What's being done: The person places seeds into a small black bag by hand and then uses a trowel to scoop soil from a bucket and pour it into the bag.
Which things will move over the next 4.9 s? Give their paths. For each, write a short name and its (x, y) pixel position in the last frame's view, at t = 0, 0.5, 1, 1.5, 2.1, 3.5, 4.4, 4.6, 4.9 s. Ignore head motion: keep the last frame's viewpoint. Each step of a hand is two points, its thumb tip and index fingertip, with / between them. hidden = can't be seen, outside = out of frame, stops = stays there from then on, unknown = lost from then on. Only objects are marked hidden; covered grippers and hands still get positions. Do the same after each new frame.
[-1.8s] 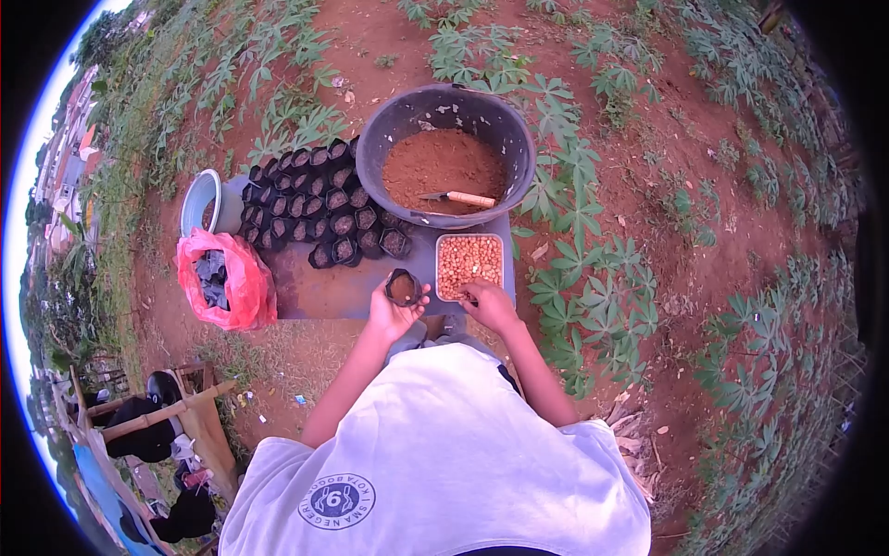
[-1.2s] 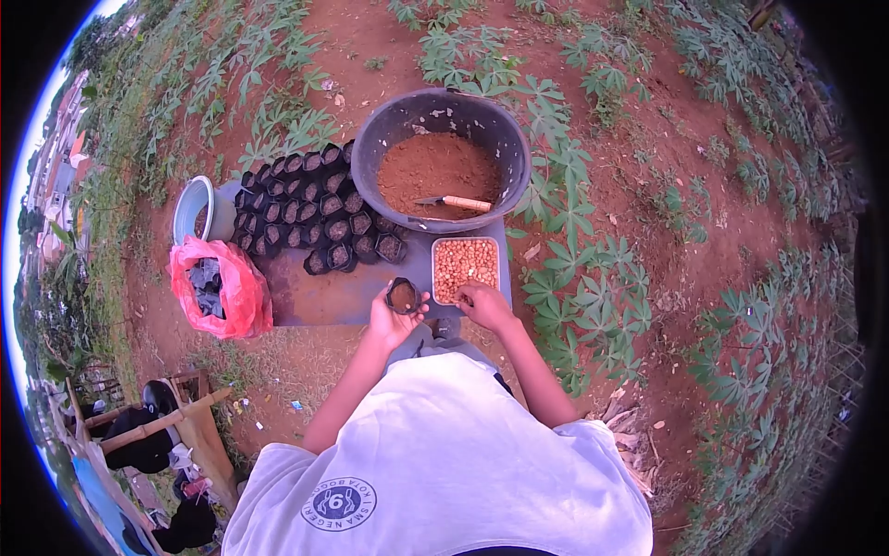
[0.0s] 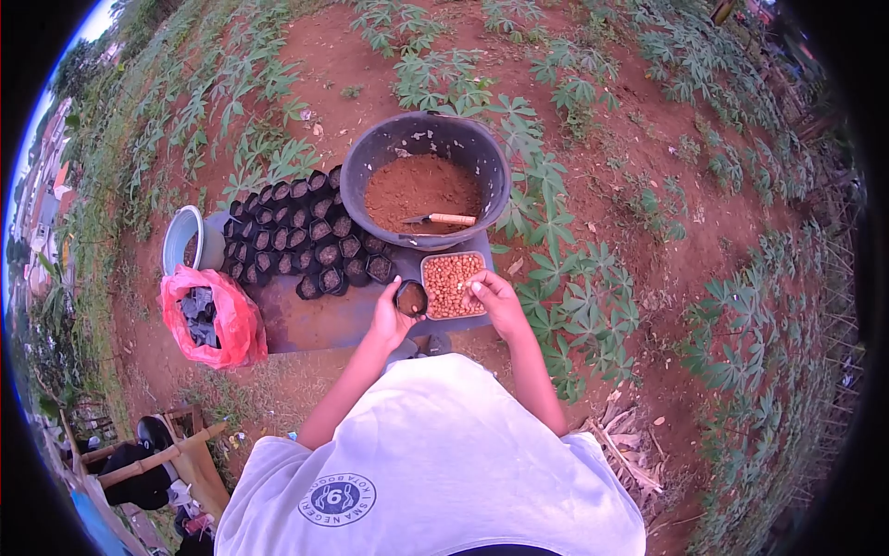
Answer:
small black planting bag: (411, 297) (418, 298) (415, 299) (399, 308) (377, 320) (373, 306) (230, 349) (227, 342) (208, 326)
trowel with wooden handle: (439, 218) (439, 218) (439, 218) (439, 218) (433, 215) (430, 190) (262, 281) (251, 283) (258, 250)
left hand: (398, 278)/(423, 286) (403, 277)/(425, 286) (402, 281)/(429, 285) (387, 289)/(412, 296) (362, 307)/(385, 303) (357, 297)/(380, 297) (224, 345)/(230, 339) (222, 338)/(227, 332) (200, 320)/(209, 315)
right hand: (474, 282)/(469, 287) (440, 304)/(437, 300) (424, 306)/(429, 301) (435, 286)/(429, 273) (461, 203)/(458, 176) (455, 202)/(450, 184) (262, 317)/(264, 301) (248, 318)/(252, 303) (260, 275)/(257, 271)

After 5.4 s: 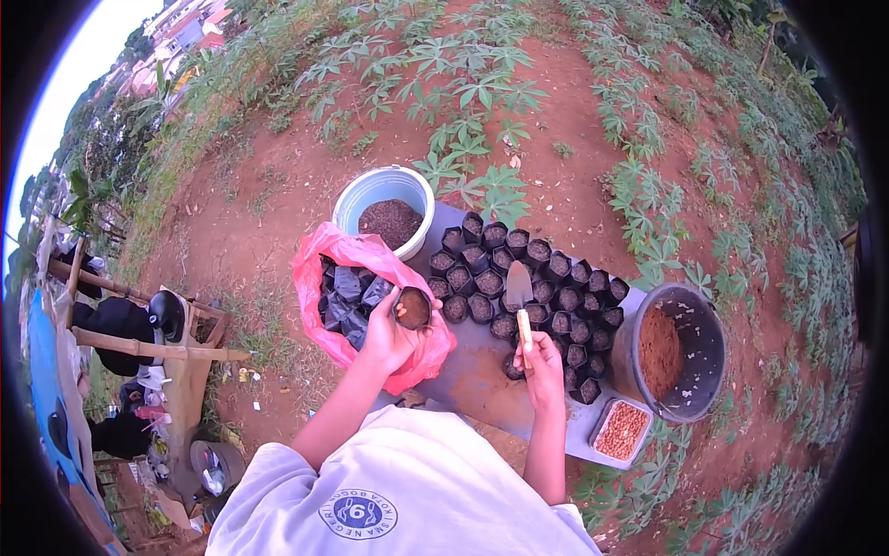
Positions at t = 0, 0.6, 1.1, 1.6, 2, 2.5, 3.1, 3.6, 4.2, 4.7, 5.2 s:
small black planting bag: (411, 307) (378, 240) (313, 217) (308, 212) (306, 217) (295, 219) (294, 222) (293, 215) (297, 212) (308, 207) (321, 197)
trowel with wooden handle: (521, 309) (472, 290) (375, 207) (375, 211) (380, 217) (371, 222) (376, 227) (370, 213) (370, 209) (379, 200) (342, 186)
left hand: (397, 289)/(426, 293) (363, 223)/(394, 226) (305, 199)/(325, 202) (301, 199)/(318, 203) (299, 204)/(315, 207) (289, 206)/(306, 208) (289, 209)/(305, 214) (289, 204)/(304, 206) (292, 202)/(309, 204) (300, 197)/(316, 200) (310, 186)/(328, 186)
right hand: (528, 343)/(524, 337) (470, 322)/(470, 316) (379, 228)/(388, 221) (380, 222)/(387, 220) (380, 236)/(388, 233) (382, 235)/(381, 226) (387, 238)/(390, 234) (382, 218)/(385, 213) (386, 216)/(389, 211) (397, 209)/(399, 206) (362, 192)/(364, 188)

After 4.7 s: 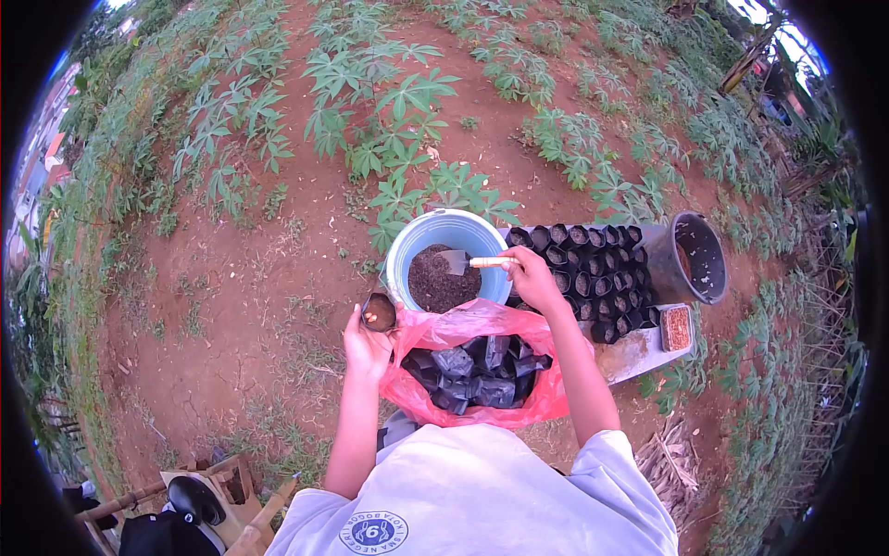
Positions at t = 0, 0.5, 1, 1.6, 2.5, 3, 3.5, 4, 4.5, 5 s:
small black planting bag: (378, 313) (406, 293) (415, 308) (414, 317) (397, 315) (395, 315) (402, 320) (387, 325) (381, 328) (369, 330)
trowel with wooden handle: (471, 263) (481, 271) (458, 299) (451, 311) (467, 270) (465, 265) (460, 266) (451, 268) (447, 274) (454, 274)
left hand: (356, 306)/(383, 298) (379, 286)/(405, 276) (391, 301)/(414, 289) (392, 312)/(416, 300) (373, 313)/(397, 303) (373, 312)/(396, 301) (382, 312)/(410, 304) (369, 320)/(399, 308) (362, 323)/(391, 314) (350, 326)/(377, 315)
right hand: (506, 264)/(502, 259) (528, 268)/(522, 263) (506, 289)/(498, 279) (492, 303)/(495, 297) (505, 272)/(500, 259) (488, 266)/(486, 258) (482, 269)/(480, 259) (472, 272)/(472, 263) (470, 279)/(471, 272) (479, 279)/(479, 271)

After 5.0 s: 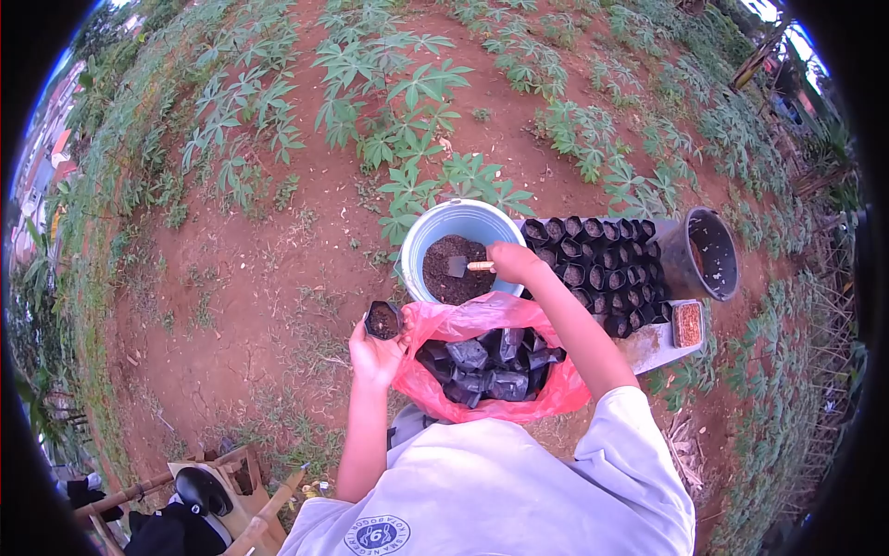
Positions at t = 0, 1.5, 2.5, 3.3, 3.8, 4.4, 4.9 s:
small black planting bag: (383, 321) (405, 315) (405, 325) (407, 320) (401, 323) (407, 318) (400, 323)
trowel with wooden handle: (469, 265) (461, 299) (435, 309) (480, 257) (476, 250) (463, 263) (467, 269)
left hand: (364, 316)/(392, 305) (381, 310)/(406, 298) (380, 318)/(403, 309) (384, 313)/(410, 305) (381, 316)/(409, 304) (388, 311)/(414, 299) (380, 318)/(409, 307)
right hand: (494, 270)/(495, 262) (517, 292)/(507, 281) (492, 307)/(482, 298) (506, 260)/(507, 248) (497, 258)/(499, 247) (487, 276)/(486, 266) (492, 272)/(490, 262)

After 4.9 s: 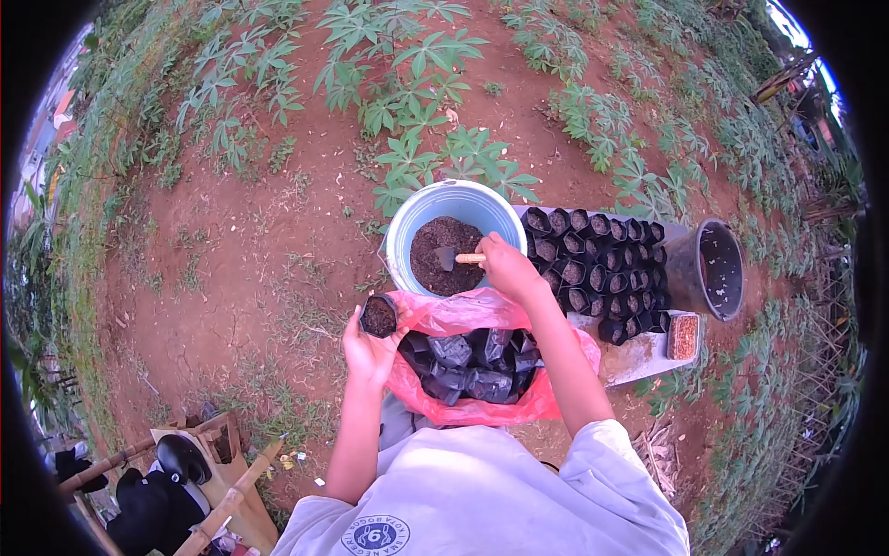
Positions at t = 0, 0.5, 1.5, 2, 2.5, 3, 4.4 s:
small black planting bag: (378, 316) (377, 321) (385, 316) (394, 323) (396, 320) (388, 311) (386, 299)
trowel with wooden handle: (458, 259) (462, 258) (450, 319) (425, 330) (421, 328) (472, 263) (454, 253)
right hand: (485, 265)/(484, 253) (494, 264)/(492, 256) (515, 325)/(507, 309) (487, 335)/(472, 318) (488, 334)/(469, 321) (514, 265)/(509, 253) (481, 258)/(478, 248)

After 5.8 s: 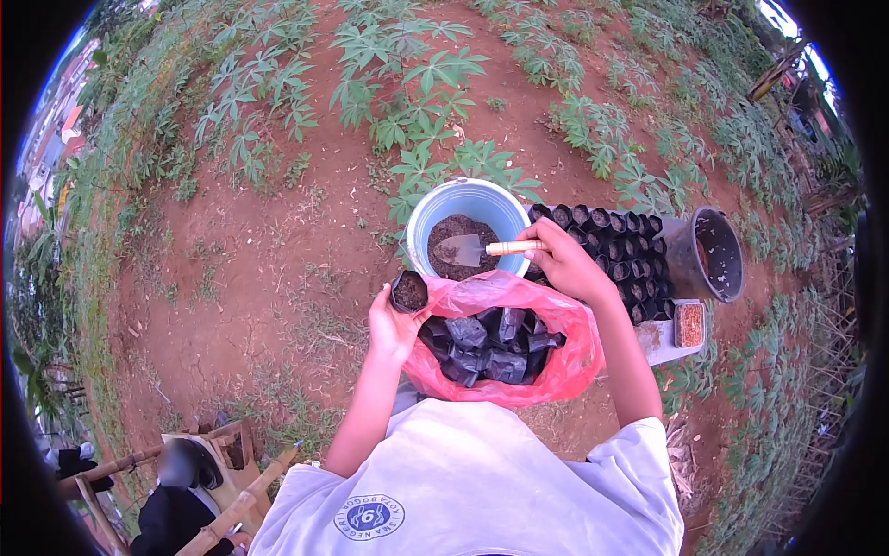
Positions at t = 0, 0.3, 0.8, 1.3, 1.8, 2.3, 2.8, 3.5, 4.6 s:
small black planting bag: (408, 292) (416, 294) (411, 295) (413, 289) (407, 296) (392, 295) (408, 303) (425, 312) (459, 284)
trowel with wooden handle: (488, 249) (470, 274) (437, 280) (481, 234) (481, 227) (470, 240) (474, 240) (483, 233) (557, 252)
left hand: (386, 286)/(411, 279) (395, 286)/(418, 280) (389, 287)/(413, 279) (392, 284)/(415, 278) (386, 291)/(413, 282) (369, 293)/(398, 281) (385, 299)/(414, 290) (398, 310)/(427, 298) (435, 281)/(467, 272)
right hand: (531, 253)/(525, 242) (522, 272)/(512, 259) (482, 288)/(473, 271) (522, 239)/(515, 223) (505, 232)/(501, 222) (495, 243)/(491, 234) (498, 243)/(495, 233) (513, 237)/(510, 229) (600, 260)/(595, 246)

